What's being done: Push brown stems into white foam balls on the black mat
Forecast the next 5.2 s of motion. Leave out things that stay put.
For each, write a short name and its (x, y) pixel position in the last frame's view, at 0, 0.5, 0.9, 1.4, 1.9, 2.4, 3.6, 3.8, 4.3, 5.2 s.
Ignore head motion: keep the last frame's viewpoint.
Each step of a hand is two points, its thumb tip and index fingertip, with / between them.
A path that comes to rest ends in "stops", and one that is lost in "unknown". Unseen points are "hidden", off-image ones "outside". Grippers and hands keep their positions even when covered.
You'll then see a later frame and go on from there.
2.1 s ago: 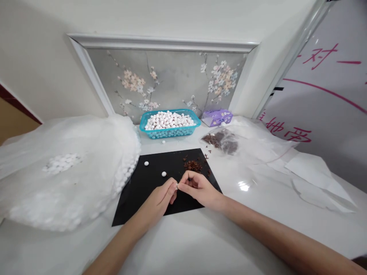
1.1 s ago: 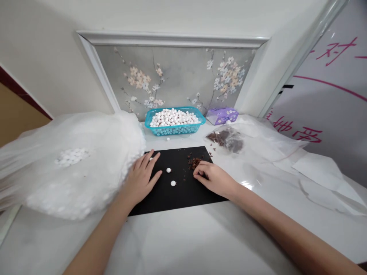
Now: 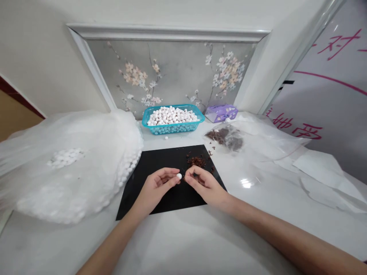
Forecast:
white foam ball: (179, 176) (180, 179) (181, 180) (182, 184) (158, 169) (165, 175) stops
white foam ball: (166, 138) (166, 138) (166, 138) (166, 138) (166, 138) (164, 147) (176, 175) (179, 177) stops
left hand: (179, 179)/(180, 174) (181, 181)/(182, 179) (181, 184)/(182, 181) (183, 187)/(184, 187) (156, 170)/(156, 170) (158, 167)/(161, 159) (175, 174)/(177, 172) (177, 176)/(181, 177) stops
right hand: (186, 177)/(187, 182) (186, 178)/(187, 184) (185, 179)/(191, 184) (185, 181)/(191, 186) (174, 148)/(175, 151) (161, 150)/(160, 146) (186, 167)/(185, 169) (183, 171)/(182, 174) (183, 171)/(183, 175) (182, 180)/(181, 177)

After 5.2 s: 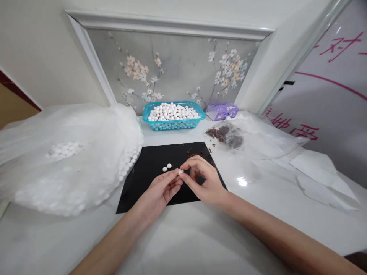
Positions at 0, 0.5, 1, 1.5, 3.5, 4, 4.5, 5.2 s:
white foam ball: (181, 172) (180, 173) (179, 173) (153, 165) (158, 172) stops
handful of white foam balls: hidden hidden hidden hidden hidden (85, 133) (153, 146) (161, 154)
left hand: (179, 171)/(182, 173) (178, 171)/(181, 172) (178, 170)/(180, 172) (155, 165)/(155, 166) unknown
right hand: (184, 175)/(182, 171) (183, 175)/(181, 173) (184, 176)/(182, 171) (198, 159)/(197, 158) (197, 166)/(198, 168) (197, 166)/(198, 167) stops

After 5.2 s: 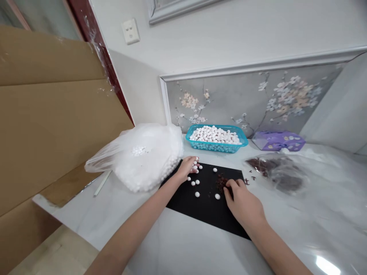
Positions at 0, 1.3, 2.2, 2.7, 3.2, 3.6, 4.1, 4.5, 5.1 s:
handful of white foam balls: (196, 166) (194, 174) stops
white foam ball: hidden (231, 222) (231, 222) (242, 235) (257, 252) (244, 220) (234, 204) (230, 194) (231, 196)
left hand: (198, 156)/(199, 157) (196, 194)/(201, 198) (220, 174)/(222, 173) outside/(265, 274) (252, 244)/(257, 239) (240, 213)/(244, 211) (233, 200)/(237, 200) (231, 192)/(232, 188) (232, 194)/(233, 193)
right hand: (228, 187)/(228, 188) (222, 261)/outside (245, 189)/(237, 185) (240, 194)/(235, 193) (242, 190)/(238, 192) (246, 187)/(244, 188) (242, 187)/(243, 192) (239, 190)/(239, 196) (239, 190)/(239, 196)

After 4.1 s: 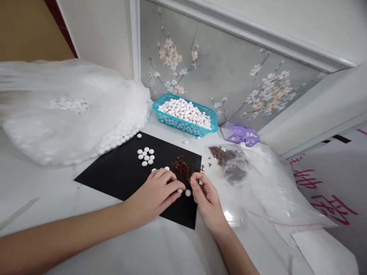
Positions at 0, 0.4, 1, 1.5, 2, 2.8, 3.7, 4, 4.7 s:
white foam ball: (180, 191) (180, 181) (180, 183) (180, 184) (180, 184) (179, 185) (173, 178) (168, 177) hidden
white foam ball: (188, 192) (188, 192) (188, 192) (188, 192) (188, 192) (188, 192) (188, 192) (188, 192) (186, 204)
left hand: (179, 192)/(184, 191) (180, 184)/(182, 179) (179, 187)/(181, 185) (181, 186)/(180, 186) (182, 186)/(180, 187) (183, 188)/(181, 187) (171, 180)/(175, 178) (166, 177)/(171, 176) (183, 206)/(183, 192)
right hand: (192, 180)/(191, 184) (189, 183)/(186, 188) (188, 183)/(186, 188) (189, 183)/(186, 188) (188, 183)/(186, 188) (185, 183)/(188, 186) (199, 186)/(198, 183) (198, 183)/(196, 185) (192, 182)/(193, 187)

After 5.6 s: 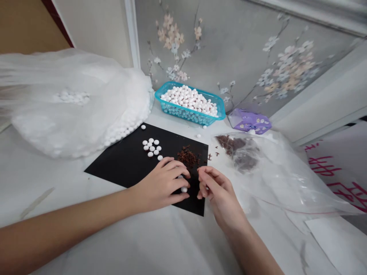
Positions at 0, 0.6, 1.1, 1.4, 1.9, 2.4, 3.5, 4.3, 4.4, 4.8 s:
white foam ball: (184, 189) (184, 184) (184, 184) (184, 184) (183, 184) (183, 184) (193, 186) stops
left hand: (188, 195)/(187, 190) (186, 189)/(184, 184) (187, 187)/(182, 186) (187, 187)/(181, 186) (187, 187)/(180, 186) (186, 187)/(183, 184) (185, 178)/(183, 173) (186, 185)/(188, 180) (185, 183)/(184, 182) (183, 180)/(184, 179)
right hand: (201, 171)/(199, 174) (191, 178)/(192, 185) (187, 179)/(190, 187) (186, 180)/(188, 185) (184, 178)/(191, 184) (193, 178)/(190, 186) (200, 173)/(196, 171) (205, 170)/(203, 169) (204, 170)/(201, 169) (202, 173)/(196, 166)

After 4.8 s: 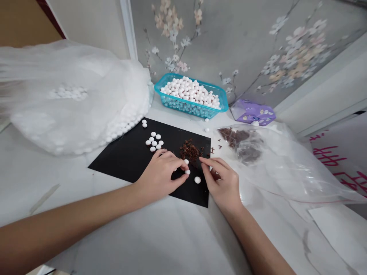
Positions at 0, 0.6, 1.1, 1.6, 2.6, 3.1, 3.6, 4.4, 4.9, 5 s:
white foam ball: (188, 172) (187, 170) (188, 172) (189, 172) (189, 172) (188, 173) (187, 174) (184, 183) stops
left hand: (186, 173)/(187, 173) (186, 171)/(186, 170) (187, 173)/(188, 173) (188, 174)/(188, 168) (188, 174)/(184, 173) (189, 174)/(184, 173) (185, 177)/(187, 171) (186, 168)/(186, 164) (187, 170)/(184, 168) (187, 169)/(184, 167)
right hand: (205, 166)/(199, 159) (201, 169)/(196, 168) (197, 170)/(196, 171) (197, 170)/(192, 172) (196, 176)/(191, 176) (197, 178)/(192, 180) (195, 164)/(193, 162) (196, 161)/(194, 165) (193, 165)/(189, 167) (192, 166)/(189, 167)

